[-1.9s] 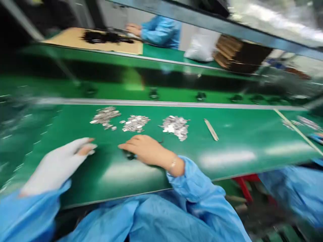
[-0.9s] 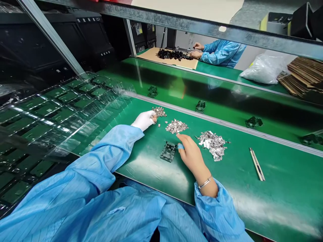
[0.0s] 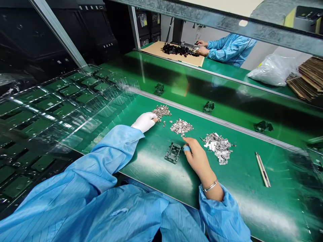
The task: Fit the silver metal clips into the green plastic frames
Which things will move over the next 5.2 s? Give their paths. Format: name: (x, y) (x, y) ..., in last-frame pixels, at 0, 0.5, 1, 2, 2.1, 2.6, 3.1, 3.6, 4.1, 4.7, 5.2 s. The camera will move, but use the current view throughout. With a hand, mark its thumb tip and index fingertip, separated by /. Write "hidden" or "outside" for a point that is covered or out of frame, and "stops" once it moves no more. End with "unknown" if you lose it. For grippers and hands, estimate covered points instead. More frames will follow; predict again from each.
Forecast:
green plastic frame: (173, 153) (173, 153) (173, 153) (172, 152) (171, 151) (171, 152) (168, 145) (169, 142) stops
dark L-shaped hex key: hidden hidden hidden (184, 149) (183, 149) (181, 150) (186, 149) (192, 153) stops
small silver metal clip: hidden hidden (166, 128) hidden hidden hidden (176, 166) (176, 163) (176, 160) (174, 156) (175, 165)
left hand: (156, 119)/(157, 121) (156, 120)/(157, 121) (166, 130)/(165, 132) (172, 158)/(175, 144) (173, 157)/(175, 144) (175, 159)/(174, 144) (172, 151)/(169, 137) (169, 144)/(165, 129) (182, 158)/(179, 161) (177, 154)/(173, 154) (177, 163)/(172, 166)
right hand: (188, 149)/(181, 139) (187, 148)/(180, 139) (183, 151)/(178, 142) (190, 146)/(190, 145) (190, 147)/(189, 147) (184, 151)/(182, 151) (189, 149)/(186, 148) (186, 172)/(178, 172) (183, 162)/(175, 158) (182, 165)/(179, 153) (176, 165)/(175, 165)

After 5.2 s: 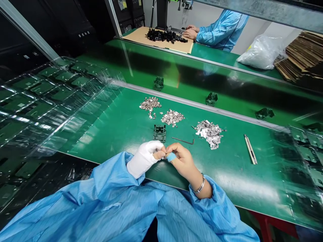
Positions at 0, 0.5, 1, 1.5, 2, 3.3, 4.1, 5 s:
green plastic frame: (159, 133) (159, 133) (160, 138) (164, 144) (163, 145) (164, 147) (163, 149) (163, 149)
small silver metal clip: (166, 155) (164, 158) (172, 138) (169, 141) hidden hidden hidden hidden
left hand: (167, 151)/(163, 155) (165, 157)/(160, 157) (163, 141)/(164, 130) (167, 148)/(169, 136) (166, 149)/(169, 137) (164, 142)/(167, 138) (159, 138)/(162, 132) (162, 146)/(161, 147)
right hand: (167, 154)/(166, 154) (168, 158)/(166, 158) (176, 141)/(174, 140) (173, 144)/(170, 143) (173, 143)/(170, 143) (171, 147)/(166, 140) (180, 129)/(178, 128) (171, 148)/(169, 149)

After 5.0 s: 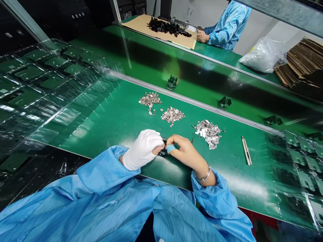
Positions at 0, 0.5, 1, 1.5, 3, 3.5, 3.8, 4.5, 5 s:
green plastic frame: (163, 149) (161, 144) (162, 145) (160, 150) (161, 142) (161, 143) (161, 142) (161, 141) (163, 143)
dark L-shaped hex key: hidden hidden hidden hidden (171, 140) (171, 140) (173, 139) (187, 139) (187, 139)
left hand: (163, 145)/(161, 145) (164, 148)/(165, 136) (163, 149)/(165, 137) (161, 142)/(161, 142) (155, 148)/(159, 134) (156, 149)/(160, 134) (156, 147)/(160, 134) (158, 147)/(162, 131) (159, 139)/(163, 129)
right hand: (171, 147)/(169, 148) (172, 144)/(169, 143) (172, 143)/(169, 143) (169, 146)/(164, 145) (178, 147)/(171, 145) (178, 150)/(171, 148) (178, 145)/(172, 142) (185, 132)/(182, 129) (180, 133)/(177, 133)

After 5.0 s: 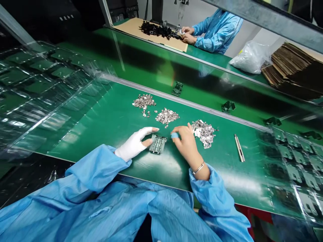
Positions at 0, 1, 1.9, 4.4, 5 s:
green plastic frame: (158, 145) (158, 147) (160, 137) (143, 77) (143, 77)
green plastic frame: hidden hidden hidden outside (158, 145)
left hand: (153, 140)/(157, 130) (159, 138)/(160, 136) (159, 142)/(161, 129) outside/(2, 84) (149, 149)/(148, 133)
right hand: (175, 134)/(172, 134) (165, 142)/(162, 137) (167, 140)/(166, 130) (162, 148)/(158, 142) (160, 149)/(161, 131)

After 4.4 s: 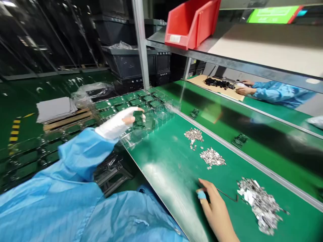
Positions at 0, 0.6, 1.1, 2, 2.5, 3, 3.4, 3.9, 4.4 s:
green plastic frame: (138, 119) (204, 188) (202, 188) (211, 191) (211, 191) (211, 191) (211, 191) (201, 186) (203, 192)
small silver metal clip: hidden hidden hidden (208, 193) (209, 188) (201, 203) (202, 207) (209, 188) (207, 188)
left hand: (138, 117)/(142, 112) (192, 186)/(196, 170) (193, 150)/(192, 150) (213, 197)/(203, 189) (211, 188)/(205, 190) (207, 208)/(196, 204) (206, 210)/(200, 200) (200, 190)/(204, 177) (201, 198)/(207, 182)
right hand: (202, 193)/(198, 182) (201, 193)/(206, 173) (198, 195)/(202, 174) (209, 193)/(207, 193) (211, 193)/(208, 191) (200, 205)/(202, 207) (203, 208)/(204, 211) (212, 195)/(209, 192) (211, 196)/(208, 193)

